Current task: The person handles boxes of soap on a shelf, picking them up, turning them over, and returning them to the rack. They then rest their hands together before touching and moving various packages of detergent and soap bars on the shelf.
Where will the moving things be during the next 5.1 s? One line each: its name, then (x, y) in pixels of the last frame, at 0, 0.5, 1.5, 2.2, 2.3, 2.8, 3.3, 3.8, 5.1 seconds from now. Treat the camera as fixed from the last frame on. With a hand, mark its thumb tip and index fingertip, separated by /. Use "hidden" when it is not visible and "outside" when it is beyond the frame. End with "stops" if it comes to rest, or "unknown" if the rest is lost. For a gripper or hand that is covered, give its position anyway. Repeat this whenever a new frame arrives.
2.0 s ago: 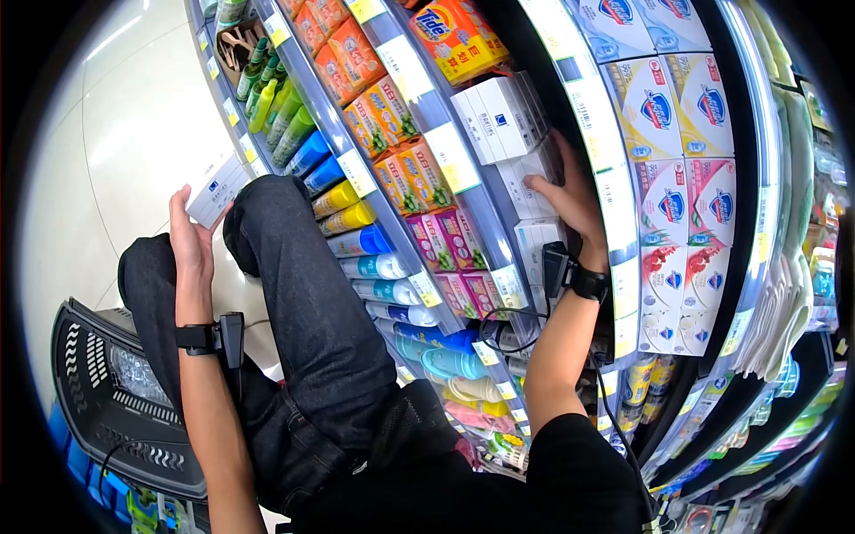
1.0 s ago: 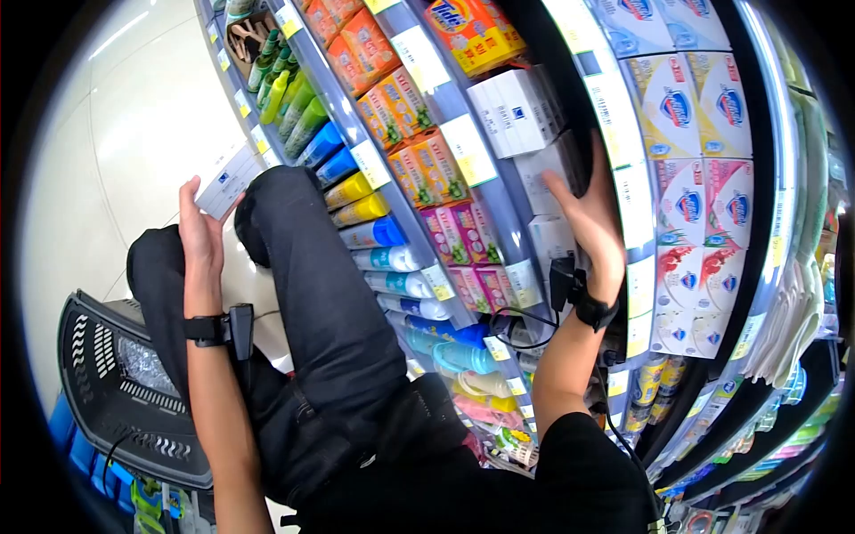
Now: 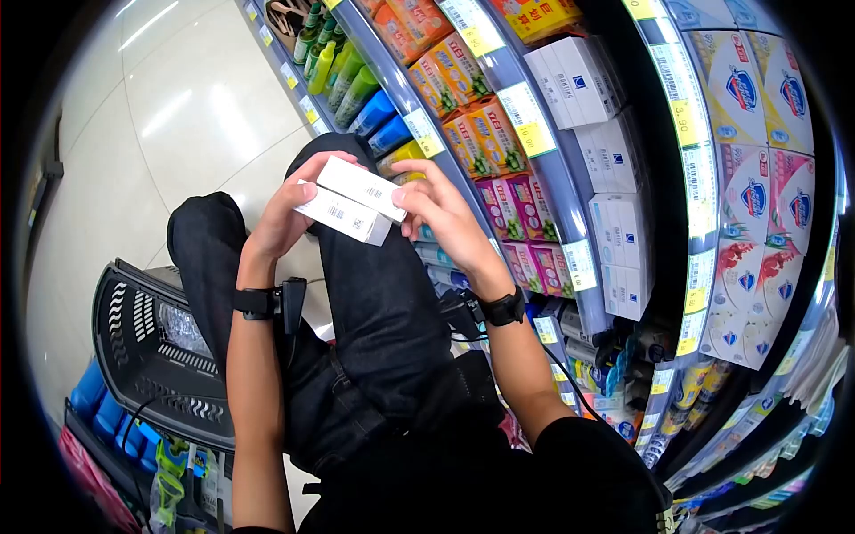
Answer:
white Manting soap box: (361, 187) (373, 183) (545, 188) (609, 156) (606, 158) (603, 157) (602, 156) (576, 163) (576, 163)
white Manting soap box: (343, 215) (343, 216) (346, 208) (349, 205) (349, 207) (348, 206) (346, 205) (391, 232) (608, 157)
left hand: (313, 184)/(354, 158) (311, 193)/(349, 158) (318, 184)/(354, 172) (324, 181)/(350, 182) (323, 181)/(350, 184) (324, 183)/(350, 182) (320, 180)/(347, 183) (372, 207)/(388, 212) (364, 197)/(376, 185)
right hand: (395, 194)/(395, 173) (400, 211)/(400, 163) (562, 223)/(584, 205) (618, 189)/(647, 189) (612, 190)/(640, 188) (609, 183)/(645, 160) (611, 179)/(634, 150) (398, 258)/(408, 216) (602, 171)/(639, 157)

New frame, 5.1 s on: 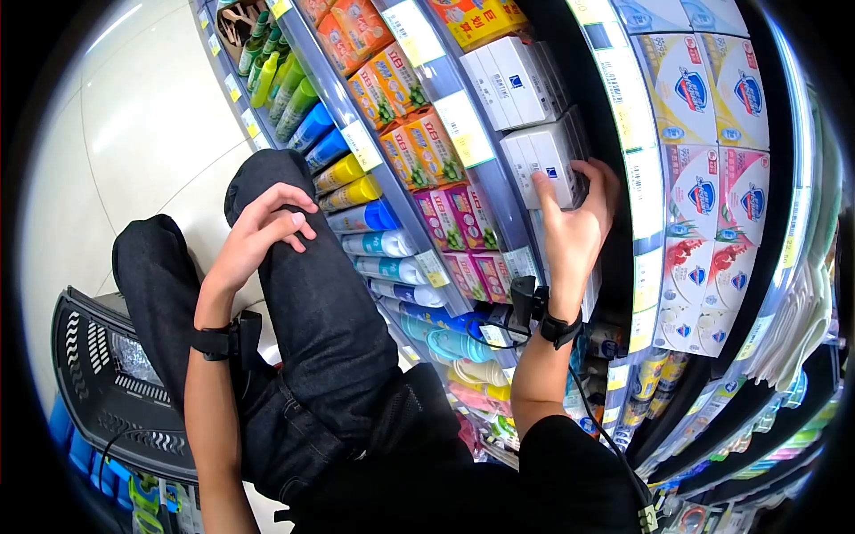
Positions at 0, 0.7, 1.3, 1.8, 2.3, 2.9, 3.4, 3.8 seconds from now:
left hand: (299, 216)/(311, 203) (456, 141)/(458, 86) (506, 85)/(496, 56) (566, 95)/(562, 71) (556, 93)/(558, 79) (559, 92)/(564, 80) (557, 109)/(560, 102) (426, 108)/(435, 101)
right hand: (542, 178)/(580, 162) (536, 174)/(575, 147) (530, 181)/(582, 141) (524, 183)/(589, 148) (532, 182)/(598, 147) (543, 166)/(592, 143) (601, 171)/(604, 160) (583, 195)/(590, 182)

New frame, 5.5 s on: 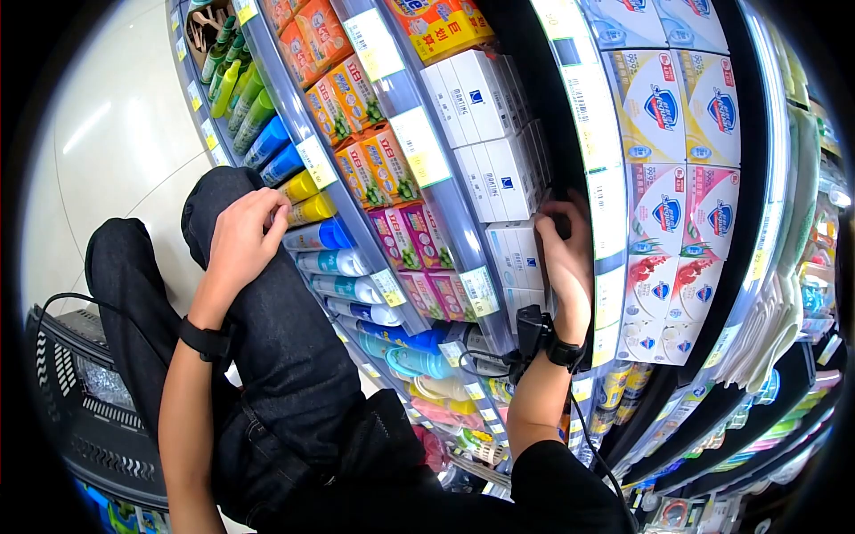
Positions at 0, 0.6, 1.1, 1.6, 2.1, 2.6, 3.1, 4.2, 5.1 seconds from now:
left hand: (283, 211)/(281, 208) (282, 210)/(281, 207) (282, 209)/(283, 206) (488, 55)/(478, 37) (490, 68)/(477, 54) (485, 69)/(480, 49) (492, 63)/(482, 45) (504, 35)/(510, 46) (523, 26)/(527, 35)
right hand: (542, 216)/(542, 208) (548, 215)/(542, 208) (550, 188)/(558, 172) (539, 133)/(547, 122) (576, 161)/(582, 147) (544, 148)/(549, 130) (542, 138)/(550, 118) (477, 126)/(518, 89) (483, 130)/(529, 85)

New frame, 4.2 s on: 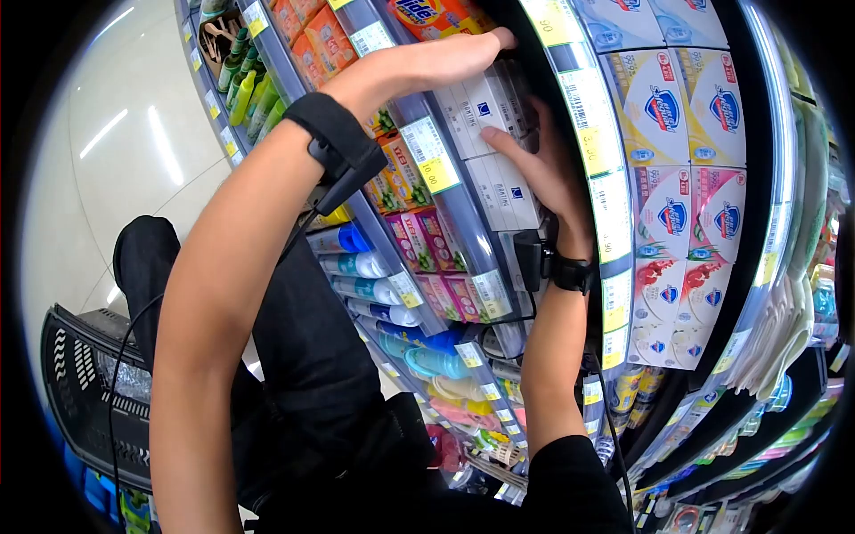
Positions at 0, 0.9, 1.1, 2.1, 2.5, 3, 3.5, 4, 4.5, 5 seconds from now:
white Manting soap box: hidden hidden hidden hidden hidden hidden hidden hidden (542, 105) (559, 119)
left hand: (504, 42)/(513, 52) (522, 33)/(529, 40) (510, 37)/(522, 36) (523, 45)/(528, 64) (517, 46)/(521, 55) (517, 45)/(518, 52) (514, 49)/(515, 60) (514, 47)/(521, 55) (518, 55)/(506, 49) (517, 46)/(523, 64)
right hand: (483, 133)/(524, 94) (489, 138)/(534, 90) (489, 137)/(536, 92) (512, 216)/(549, 170) (550, 181)/(576, 152) (551, 176)/(585, 142) (559, 162)/(565, 142) (559, 142)/(552, 128) (562, 131)/(551, 120) (549, 162)/(575, 136)

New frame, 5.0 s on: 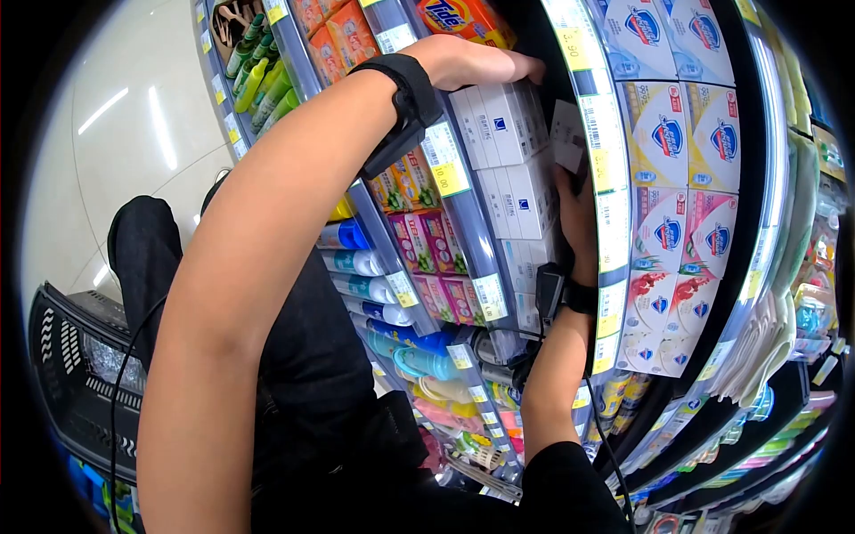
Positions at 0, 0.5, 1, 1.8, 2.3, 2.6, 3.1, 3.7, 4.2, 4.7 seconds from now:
white Manting soap box: (566, 135) (552, 136) (560, 147) (550, 148) (550, 148) (552, 148) (560, 184) stops
left hand: (539, 64)/(541, 81) (532, 75)/(529, 76) (533, 73)/(529, 79) (540, 79)/(539, 79) (507, 163)/(532, 86) (516, 171)/(527, 77) (500, 170)/(502, 136) (442, 241)/(440, 242) (435, 238)/(431, 239) (470, 301)/(467, 297)
right hand: (554, 175)/(580, 152) (545, 166)/(569, 155) (576, 184)/(585, 170) (556, 174)/(551, 192) (543, 176)/(558, 168) (545, 177)/(548, 174) (532, 326)/(546, 314) (584, 310)/(580, 296) (573, 261)/(574, 247) (568, 256)/(569, 239)

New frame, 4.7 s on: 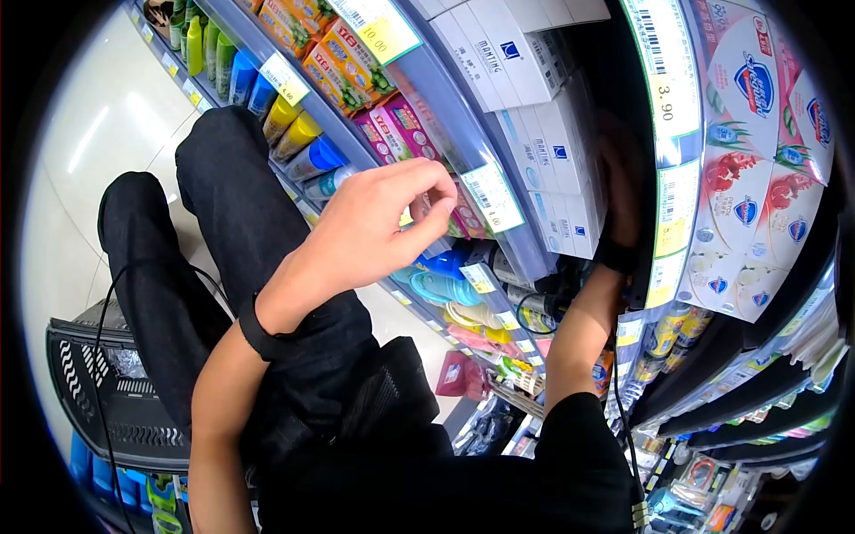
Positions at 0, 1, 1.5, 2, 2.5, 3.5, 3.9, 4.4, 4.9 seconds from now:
white Manting soap box: hidden (628, 165) (617, 249) (593, 290) (618, 237) (616, 199) (612, 200) (613, 201) (618, 194)
left hand: (447, 207)/(444, 201) (445, 199)/(441, 196) (444, 196)/(441, 194) (542, 225)/(576, 204) (610, 221)/(623, 192) (586, 191)/(613, 151) (578, 192)/(600, 138) (565, 204)/(592, 146) (607, 189)/(609, 142)
right hand: (601, 140)/(600, 118) (620, 193)/(627, 189) (593, 267)/(619, 277) (578, 318)/(603, 325) (623, 267)/(634, 254) (560, 217)/(589, 198) (563, 213)/(589, 196) (583, 215)/(595, 198) (603, 225)/(617, 209)

